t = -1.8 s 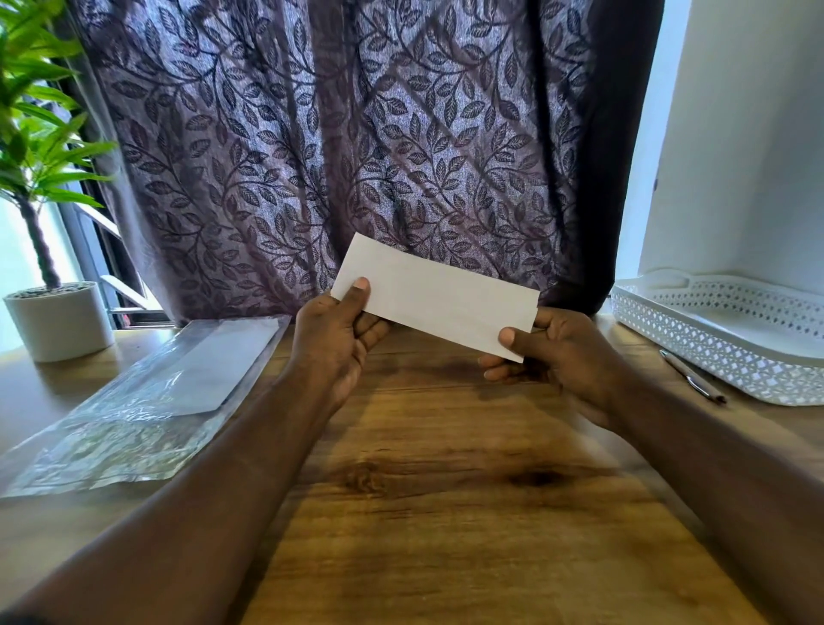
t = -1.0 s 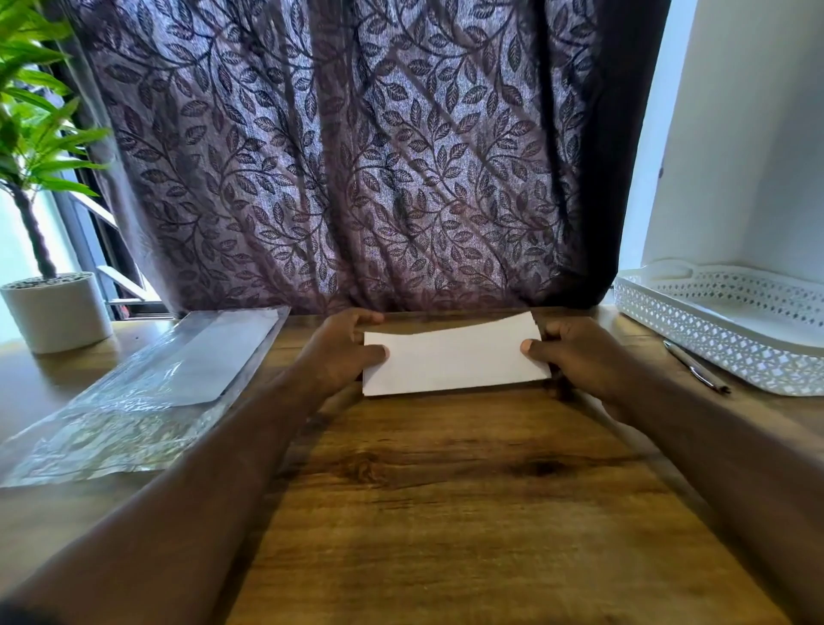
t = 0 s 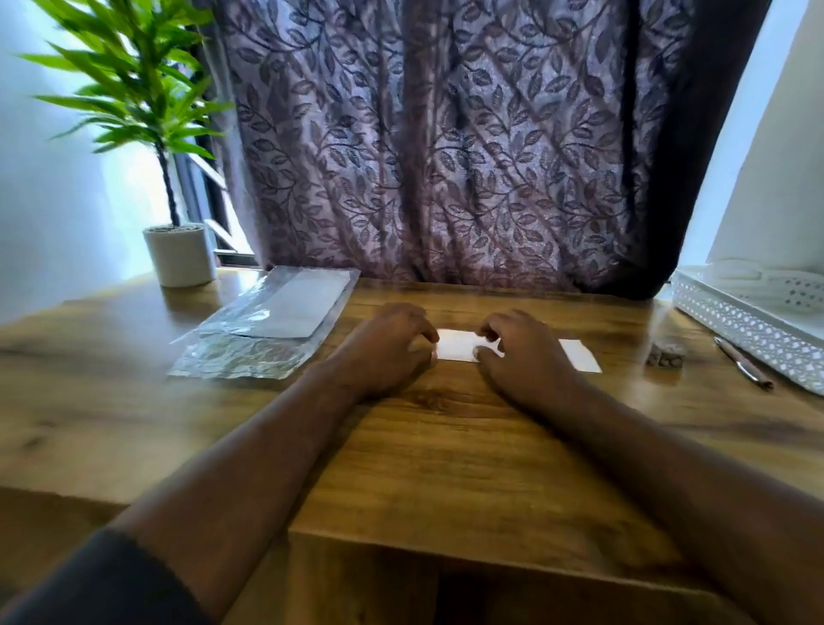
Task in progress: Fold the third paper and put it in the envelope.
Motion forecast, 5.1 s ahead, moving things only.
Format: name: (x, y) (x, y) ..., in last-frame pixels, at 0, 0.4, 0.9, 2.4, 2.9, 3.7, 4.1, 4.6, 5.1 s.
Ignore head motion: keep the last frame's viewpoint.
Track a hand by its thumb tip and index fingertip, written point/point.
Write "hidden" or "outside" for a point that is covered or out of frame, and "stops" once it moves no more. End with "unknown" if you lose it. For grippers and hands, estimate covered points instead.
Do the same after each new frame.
long white envelope: (294, 303) (294, 303) (294, 303) (269, 299) (213, 306) (366, 215) (473, 253) (435, 296) (481, 337)
clear plastic bag: (270, 325) (270, 325) (250, 319) (245, 311) (270, 351) (239, 330) stops
left hand: (437, 352)/(438, 336) (234, 348)/(231, 315) (213, 361)/(183, 334) (179, 368)/(168, 336) (175, 369)/(140, 314) (269, 244)/(271, 211) (412, 235)/(419, 235) unknown
right hand: (473, 346)/(476, 331) (286, 354)/(272, 342) (223, 366)/(222, 362) (210, 355)/(212, 339) (164, 293)/(166, 290) (348, 43)/(327, 25) (479, 79)/(477, 129) (550, 315)/(542, 311) (587, 317)/(586, 311)

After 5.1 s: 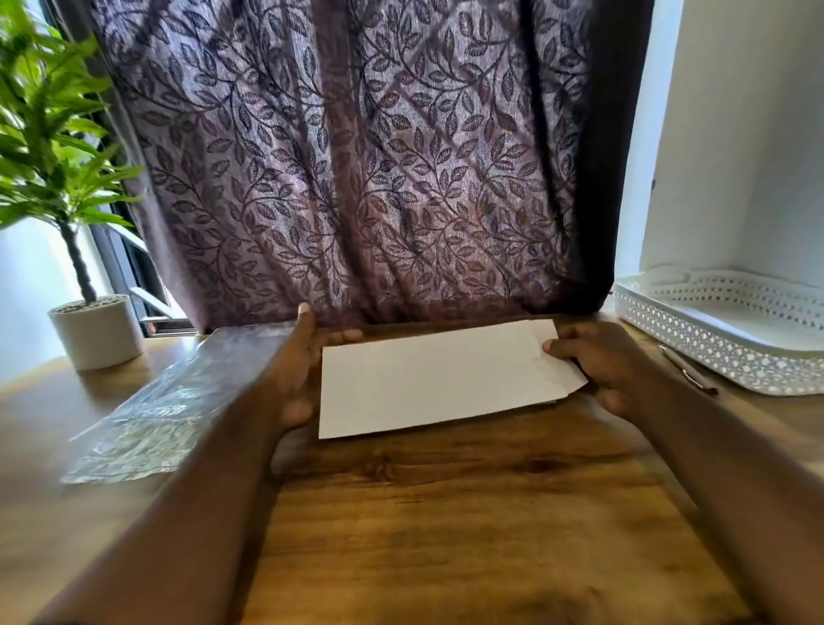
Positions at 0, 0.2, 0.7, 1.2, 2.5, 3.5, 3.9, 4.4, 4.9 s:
long white envelope: (444, 378) (444, 382) (434, 387) (429, 415) (404, 427) (389, 361) (365, 357) (352, 367) (353, 366)
left hand: (317, 303)/(364, 339) (356, 358)/(364, 351) (363, 342)/(341, 370) (449, 348)/(446, 345) (427, 340)/(432, 349) (460, 410)/(475, 296) (423, 397)/(426, 289) (418, 396)/(398, 288) (422, 399)/(398, 290)
right hand: (542, 349)/(541, 343) (546, 343)/(539, 337) (529, 367)/(520, 330) (498, 370)/(499, 335) (479, 372)/(459, 384) (488, 323)/(462, 327) (513, 299)/(500, 319) (486, 405)/(491, 375) (501, 419)/(516, 370)

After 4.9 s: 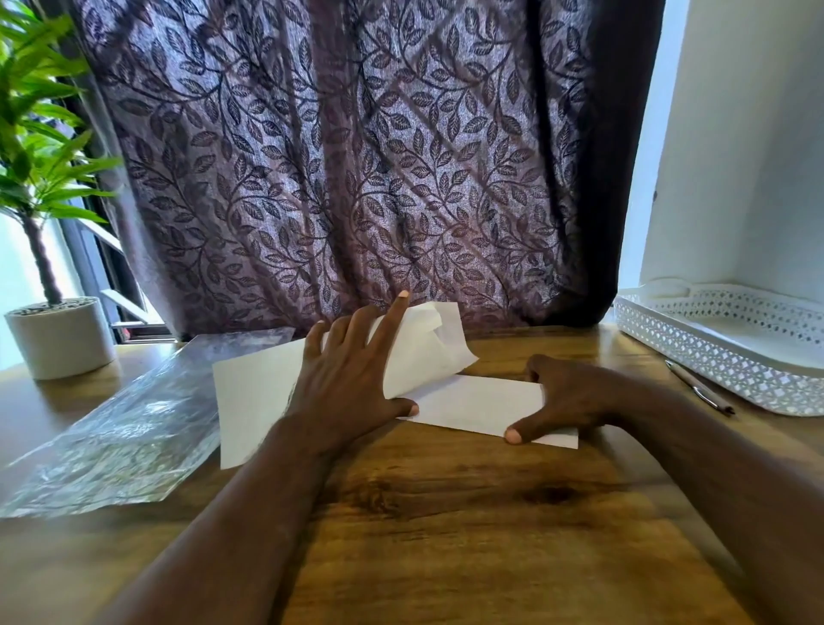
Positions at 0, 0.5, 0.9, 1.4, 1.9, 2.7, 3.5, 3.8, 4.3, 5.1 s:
folded white paper: (483, 406) (532, 321) (549, 281) (532, 312) (537, 322) hidden hidden hidden hidden hidden
long white envelope: (345, 378) (341, 373) (337, 373) (332, 377) (340, 382) (367, 388) (388, 385) (392, 385) (453, 438) (437, 489)
left hand: (420, 415)/(396, 296) (423, 404)/(382, 286) (422, 399)/(377, 283) (424, 397)/(385, 283) (423, 409)/(404, 290) (449, 409)/(428, 311) (485, 434)/(444, 296) (494, 438)/(445, 292) (463, 383)/(459, 374) (439, 352)/(442, 364)
right hand: (506, 438)/(520, 384) (569, 324)/(576, 300) (599, 279)/(606, 262) (580, 286)/(580, 281) (576, 296)/(572, 293) (488, 360)/(467, 358) (507, 314)/(496, 342) (488, 382)/(492, 343) (537, 353)/(527, 326) (493, 349)/(485, 372)

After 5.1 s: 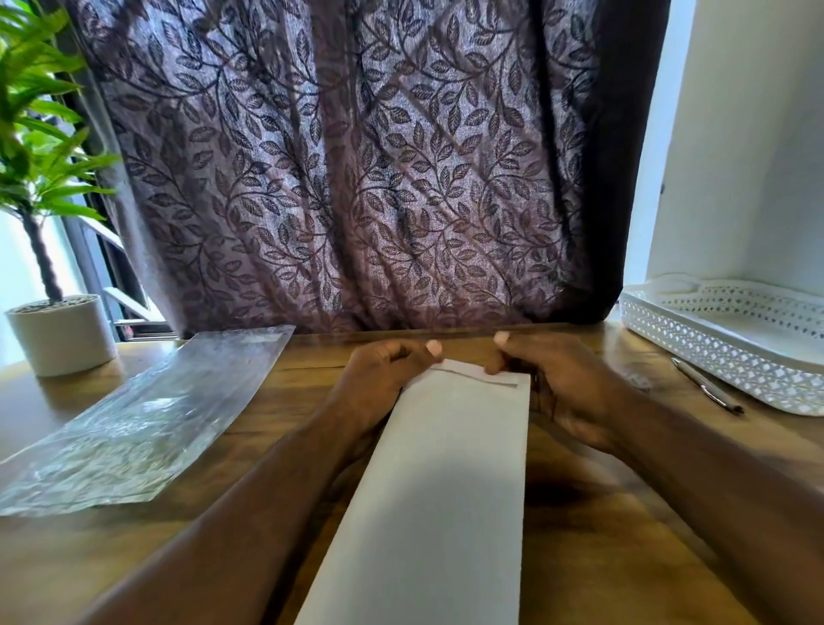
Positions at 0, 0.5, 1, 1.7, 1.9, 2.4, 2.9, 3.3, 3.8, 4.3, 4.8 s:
long white envelope: (438, 490) (455, 498) (451, 503) (438, 495) (447, 489) (435, 379) (503, 395) (538, 480) (463, 431) (470, 457) (470, 457)
left hand: (440, 349)/(443, 362) (448, 386)/(447, 376) (450, 367)/(449, 376) (416, 360)/(423, 364) (412, 361)/(422, 357) (436, 361)/(442, 384) (421, 350)/(441, 369) (414, 372)/(408, 383) (354, 385)/(351, 390) (355, 398)/(333, 388) (515, 394)/(506, 398)
right hand: (496, 346)/(487, 370) (470, 385)/(469, 387) (463, 381)/(468, 394) (491, 390)/(488, 393) (492, 384)/(487, 384) (555, 284)/(505, 318) (508, 322)/(491, 332) (476, 407)/(476, 415) (559, 401)/(538, 388) (549, 399)/(538, 388) (632, 378)/(633, 365)

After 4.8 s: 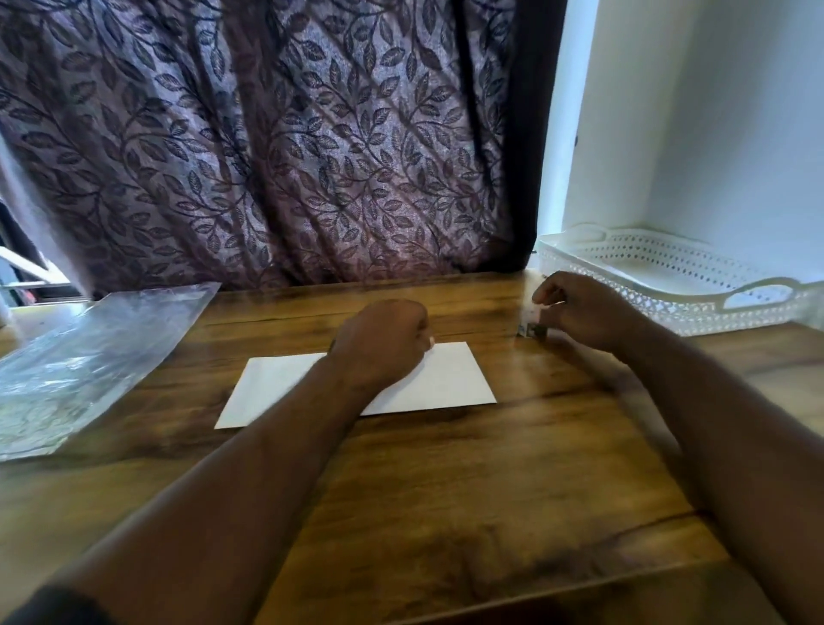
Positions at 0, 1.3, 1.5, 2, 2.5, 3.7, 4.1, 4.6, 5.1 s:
strip of postage stamps: (532, 325) (446, 307) (449, 312) (450, 318) (459, 305) (491, 301) (535, 322) hidden hidden
single postage stamp: hidden hidden hidden hidden (447, 308) (439, 306) (461, 307) (474, 324) (473, 321)
left hand: (430, 334)/(422, 338) (424, 296)/(446, 302) (428, 291)/(438, 291) (442, 308)/(438, 309) (438, 297)/(435, 311) (433, 308)/(431, 314) (457, 314)/(453, 332) (445, 335)/(435, 325) (437, 341)/(434, 324)
right hand: (534, 316)/(535, 304) (460, 327)/(454, 316) (456, 333)/(452, 324) (454, 342)/(455, 327) (461, 327)/(469, 320) (499, 312)/(492, 281) (532, 330)/(536, 295) (473, 290)/(481, 332) (480, 324)/(495, 339)

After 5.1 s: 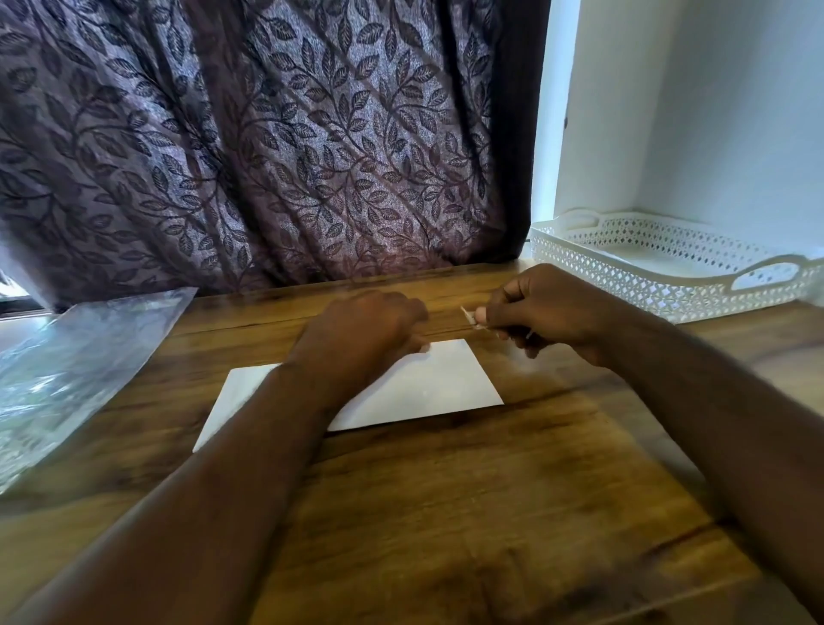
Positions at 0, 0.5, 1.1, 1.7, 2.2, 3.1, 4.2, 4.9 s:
long white envelope: (373, 401) (373, 401) (373, 401) (373, 401) (373, 401) (373, 401) (373, 401) (350, 393)
single postage stamp: (469, 316) (456, 332) (450, 348) (444, 351) (442, 357) (454, 355) (455, 352) (453, 334)
left hand: (431, 340)/(426, 321) (439, 388)/(423, 353) (446, 381)/(423, 357) (451, 376)/(448, 325) (452, 376)/(448, 345) (454, 383)/(455, 345) (444, 379)/(441, 354) (424, 363)/(401, 327)
right hand: (476, 318)/(493, 333) (457, 328)/(478, 345) (440, 344)/(477, 347) (436, 348)/(469, 352) (437, 352)/(470, 349) (445, 337)/(476, 337) (457, 325)/(473, 334) (441, 349)/(447, 345)

